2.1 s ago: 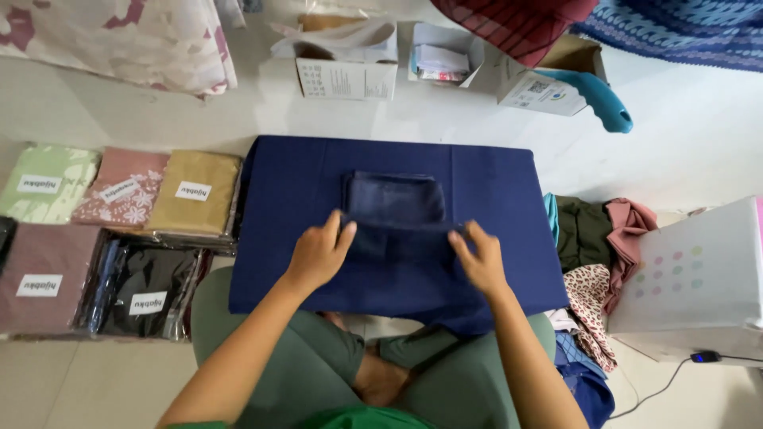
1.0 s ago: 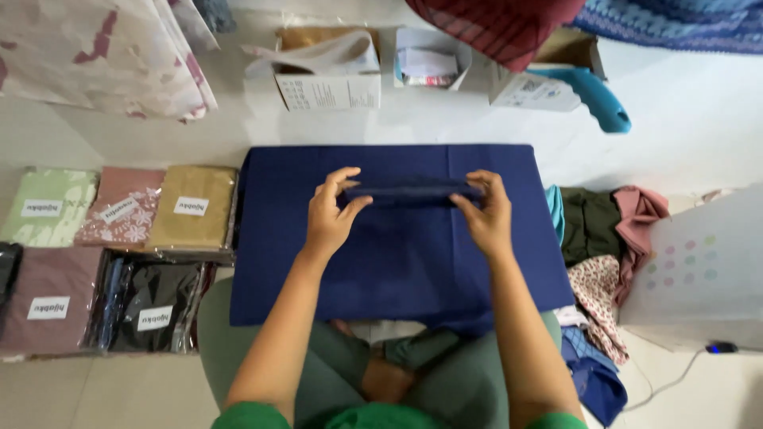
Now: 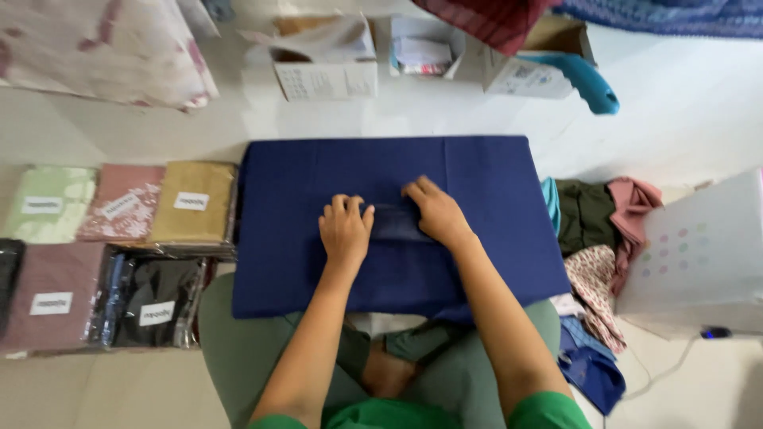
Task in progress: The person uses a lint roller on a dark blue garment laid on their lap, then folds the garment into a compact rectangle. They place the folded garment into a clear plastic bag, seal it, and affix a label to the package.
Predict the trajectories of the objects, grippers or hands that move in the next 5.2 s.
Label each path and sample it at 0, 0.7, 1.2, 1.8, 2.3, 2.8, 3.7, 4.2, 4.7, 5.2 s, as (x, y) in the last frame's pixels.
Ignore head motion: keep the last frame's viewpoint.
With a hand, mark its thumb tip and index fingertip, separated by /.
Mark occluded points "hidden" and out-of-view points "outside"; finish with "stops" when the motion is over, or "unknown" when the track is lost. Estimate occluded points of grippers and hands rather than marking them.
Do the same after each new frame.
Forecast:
dark blue garment: (397, 223) (411, 239) (447, 227) (451, 227) (451, 227) (452, 226) (443, 258) (449, 266) (465, 256) (483, 237)
clear plastic bag: hidden hidden hidden outside (344, 218) (323, 231) (338, 233) (334, 228) (334, 228) (336, 216)
left hand: (372, 208)/(359, 204) (393, 188)/(388, 184) (355, 40)/(340, 31) outside (358, 254)/(362, 248) (369, 257)/(351, 255) (392, 243)/(390, 237) (383, 232)/(385, 231) (383, 232)/(387, 231) (352, 187)/(346, 186)
right hand: (422, 214)/(408, 195) (416, 234)/(397, 222) (460, 217)/(453, 195) (462, 219)/(459, 200) (465, 218)/(457, 200) (466, 219)/(458, 201) (451, 254)/(437, 243) (454, 261)/(438, 252) (474, 250)/(458, 238) (496, 231)/(486, 216)

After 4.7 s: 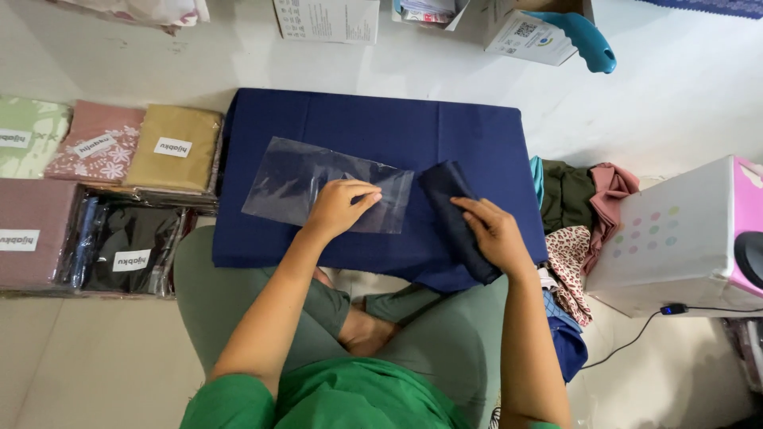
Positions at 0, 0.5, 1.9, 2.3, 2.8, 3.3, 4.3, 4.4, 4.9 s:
dark blue garment: (458, 222) (474, 208) (458, 219) (437, 231) (433, 241) (420, 239) (390, 202) stops
clear plastic bag: (327, 186) (329, 177) (336, 193) (333, 192) (341, 191) (353, 187) (362, 172) (361, 169) (368, 173)
left hand: (377, 194)/(381, 194) (347, 149)/(341, 147) (380, 197)/(380, 193) (381, 195)/(382, 193) (390, 191)/(392, 189) (399, 209)/(400, 202) (343, 192)/(356, 200) (327, 187)/(343, 195) (313, 188)/(328, 189)
right hand: (466, 216)/(453, 203) (488, 203)/(479, 187) (470, 214)/(457, 198) (448, 226)/(426, 215) (438, 230)/(414, 223) (420, 225)/(407, 196) (400, 202)/(384, 168) (398, 199)/(380, 166) (388, 254)/(395, 205)

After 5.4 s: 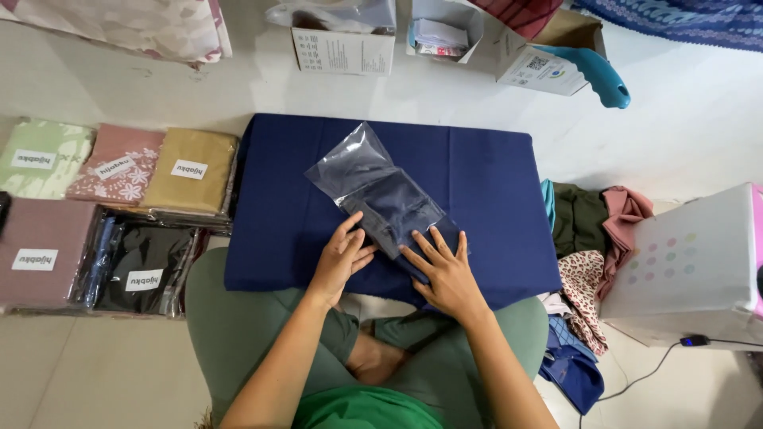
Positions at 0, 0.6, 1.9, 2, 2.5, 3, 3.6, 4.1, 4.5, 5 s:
dark blue garment: (403, 218) (379, 191) (361, 182) (359, 182) (363, 197) (370, 202) (366, 203) (360, 196) (356, 196) (372, 210)
clear plastic bag: (385, 200) (372, 189) (364, 185) (361, 185) (368, 196) (373, 201) (370, 201) (364, 194) (361, 195) (377, 209)
left hand: (365, 229)/(361, 212) (363, 234)/(362, 219) (370, 236)/(367, 217) (370, 237)/(367, 219) (377, 244)/(382, 231) (377, 193)/(367, 164) (385, 201)/(377, 171) (386, 199)/(378, 168) (385, 200)/(376, 167) (359, 192)/(355, 165)
right hand: (414, 278)/(401, 248) (398, 258)/(391, 228) (401, 242)/(382, 224) (398, 237)/(377, 220) (416, 239)/(397, 227) (415, 251)/(406, 211) (412, 247)/(402, 213) (403, 236)/(384, 213) (391, 232)/(378, 214) (435, 210)/(444, 203)

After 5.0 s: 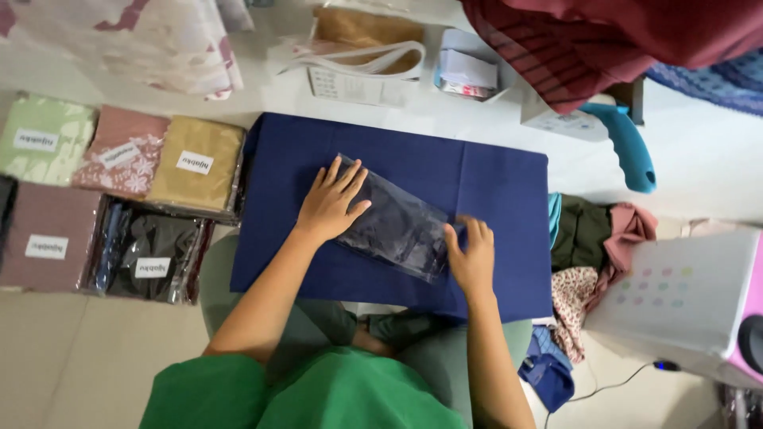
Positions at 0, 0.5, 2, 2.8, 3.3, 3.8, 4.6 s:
dark blue garment: (381, 220) (382, 214) (402, 210) stops
clear plastic bag: (386, 222) (388, 215) (417, 213) stops
white hijabku label: hidden hidden hidden hidden (525, 128) (517, 212) (511, 188)
left hand: (369, 204)/(367, 173) (372, 204)/(355, 175) (364, 243)/(357, 225) (345, 206)/(342, 194) (347, 211)/(346, 202) stops
right hand: (445, 228)/(454, 221) (420, 207)/(426, 184) (485, 266)/(479, 254) (474, 79)/(477, 74) (529, 140)/(521, 141) (511, 214)/(521, 214) (523, 198)/(525, 192)

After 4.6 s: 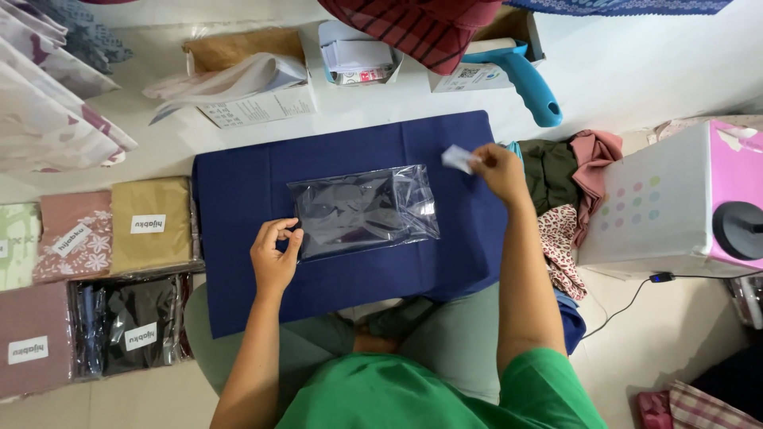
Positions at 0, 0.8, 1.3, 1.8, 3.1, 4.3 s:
white hijabku label: (459, 158) (434, 171) (421, 193) (422, 191) (391, 193) (377, 207)
left hand: (302, 228)/(297, 222) (305, 228)/(300, 221) (359, 223)/(354, 211) (401, 208)/(395, 185) (392, 199)/(383, 173) (379, 230)/(362, 193)
right hand: (473, 166)/(473, 159) (444, 179)/(442, 179) (436, 198)/(432, 196) (437, 196)/(434, 198) (405, 197)/(405, 188) (395, 205)/(389, 202)

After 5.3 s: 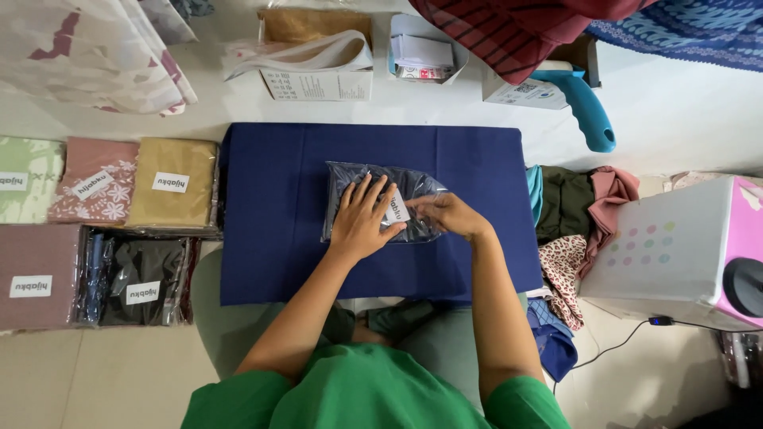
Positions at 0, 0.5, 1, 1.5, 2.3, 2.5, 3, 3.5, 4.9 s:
dark blue garment: (379, 204) (379, 203) (384, 203) (395, 201) (425, 141) (406, 177) (395, 194) (392, 191) (391, 186)
clear plastic bag: (386, 204) (386, 203) (397, 203) (400, 201) (428, 145) (405, 189) (396, 202) (392, 193) (391, 187)
left hand: (405, 225)/(395, 185) (405, 224)/(395, 186) (406, 225)/(395, 185) (421, 179)/(419, 154) (402, 162)/(393, 154) (375, 232)/(368, 228) (357, 247)/(364, 248) (356, 239)/(357, 239) (403, 196)/(396, 167)
right hand: (423, 209)/(411, 205) (411, 212)/(399, 209) (475, 192)/(467, 186) (461, 213)/(475, 198) (470, 178)/(482, 154) (445, 229)/(436, 219) (436, 257)/(431, 258) (433, 232)/(430, 234) (429, 223)/(440, 205)

